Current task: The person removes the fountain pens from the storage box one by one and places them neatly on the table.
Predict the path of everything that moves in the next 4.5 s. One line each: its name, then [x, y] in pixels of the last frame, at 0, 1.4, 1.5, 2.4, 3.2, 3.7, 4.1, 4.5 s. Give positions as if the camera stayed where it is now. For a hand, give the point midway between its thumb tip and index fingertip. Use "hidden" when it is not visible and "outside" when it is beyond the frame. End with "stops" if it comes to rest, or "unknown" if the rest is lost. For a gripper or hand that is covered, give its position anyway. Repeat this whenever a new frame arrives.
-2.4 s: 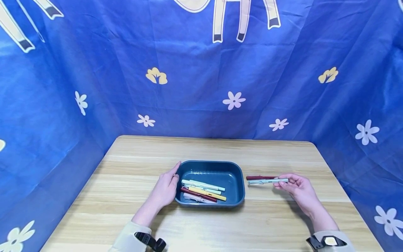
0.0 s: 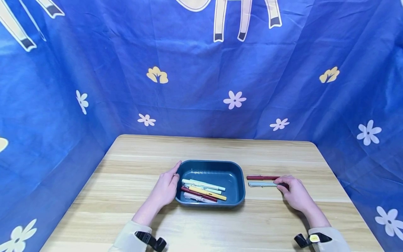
right hand: [267, 186] [262, 178] [260, 177] [239, 170] [219, 170] [210, 173] [205, 176] [200, 181]

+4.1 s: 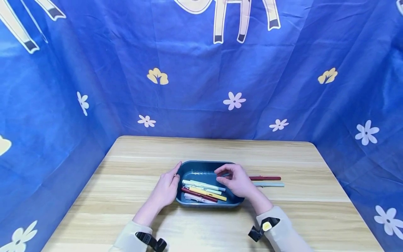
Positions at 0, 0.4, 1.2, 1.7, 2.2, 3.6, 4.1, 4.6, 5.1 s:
pale green-white fountain pen: [200, 184] [200, 184] [200, 184] [199, 184] [200, 181] [204, 172] [207, 170] [211, 170] [218, 170]
right hand: [205, 177] [200, 181] [198, 186] [199, 187] [198, 181] [201, 173] [206, 170] [212, 169] [219, 168]

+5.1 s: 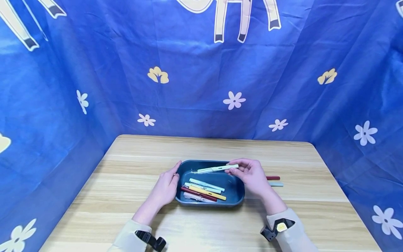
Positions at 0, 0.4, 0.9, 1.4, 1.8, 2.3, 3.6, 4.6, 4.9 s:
pale green-white fountain pen: [218, 169] [221, 169] [227, 169] [234, 168] [239, 167] [246, 168] [266, 177] [270, 183] [269, 186]
right hand: [219, 168] [223, 168] [229, 167] [236, 167] [242, 166] [249, 168] [269, 179] [274, 185] [272, 187]

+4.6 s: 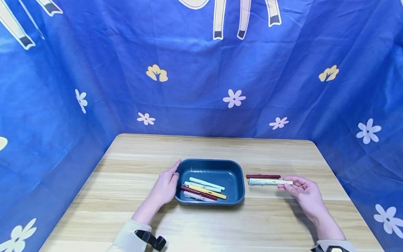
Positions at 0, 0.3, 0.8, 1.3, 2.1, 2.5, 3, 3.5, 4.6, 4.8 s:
right hand: [275, 183] [273, 185] [271, 188] [270, 189] [270, 192] [270, 192] [270, 192] [273, 190] [258, 179] [255, 178]

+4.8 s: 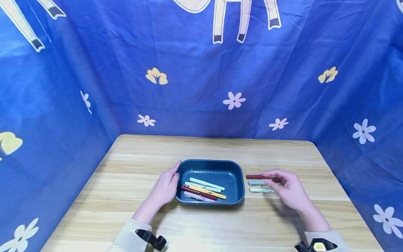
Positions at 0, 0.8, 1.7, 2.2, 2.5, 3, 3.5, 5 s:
pale mint fountain pen: [207, 184] [207, 184] [207, 184] [207, 184] [207, 184] [207, 184] [205, 182] [205, 176]
right hand: [254, 179] [238, 175] [219, 175] [208, 175] [206, 176] [200, 179] [200, 180] [197, 175]

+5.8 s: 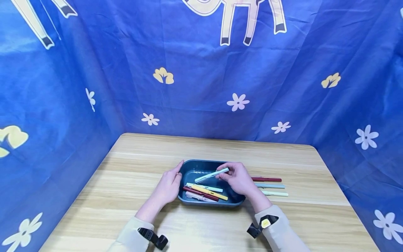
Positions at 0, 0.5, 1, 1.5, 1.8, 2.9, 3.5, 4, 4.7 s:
pale mint fountain pen: [212, 175] [215, 174] [219, 173] [224, 173] [227, 172] [244, 172] [259, 173] [270, 178] [275, 185]
right hand: [207, 174] [211, 173] [216, 172] [221, 171] [224, 171] [244, 171] [260, 173] [271, 179] [277, 186]

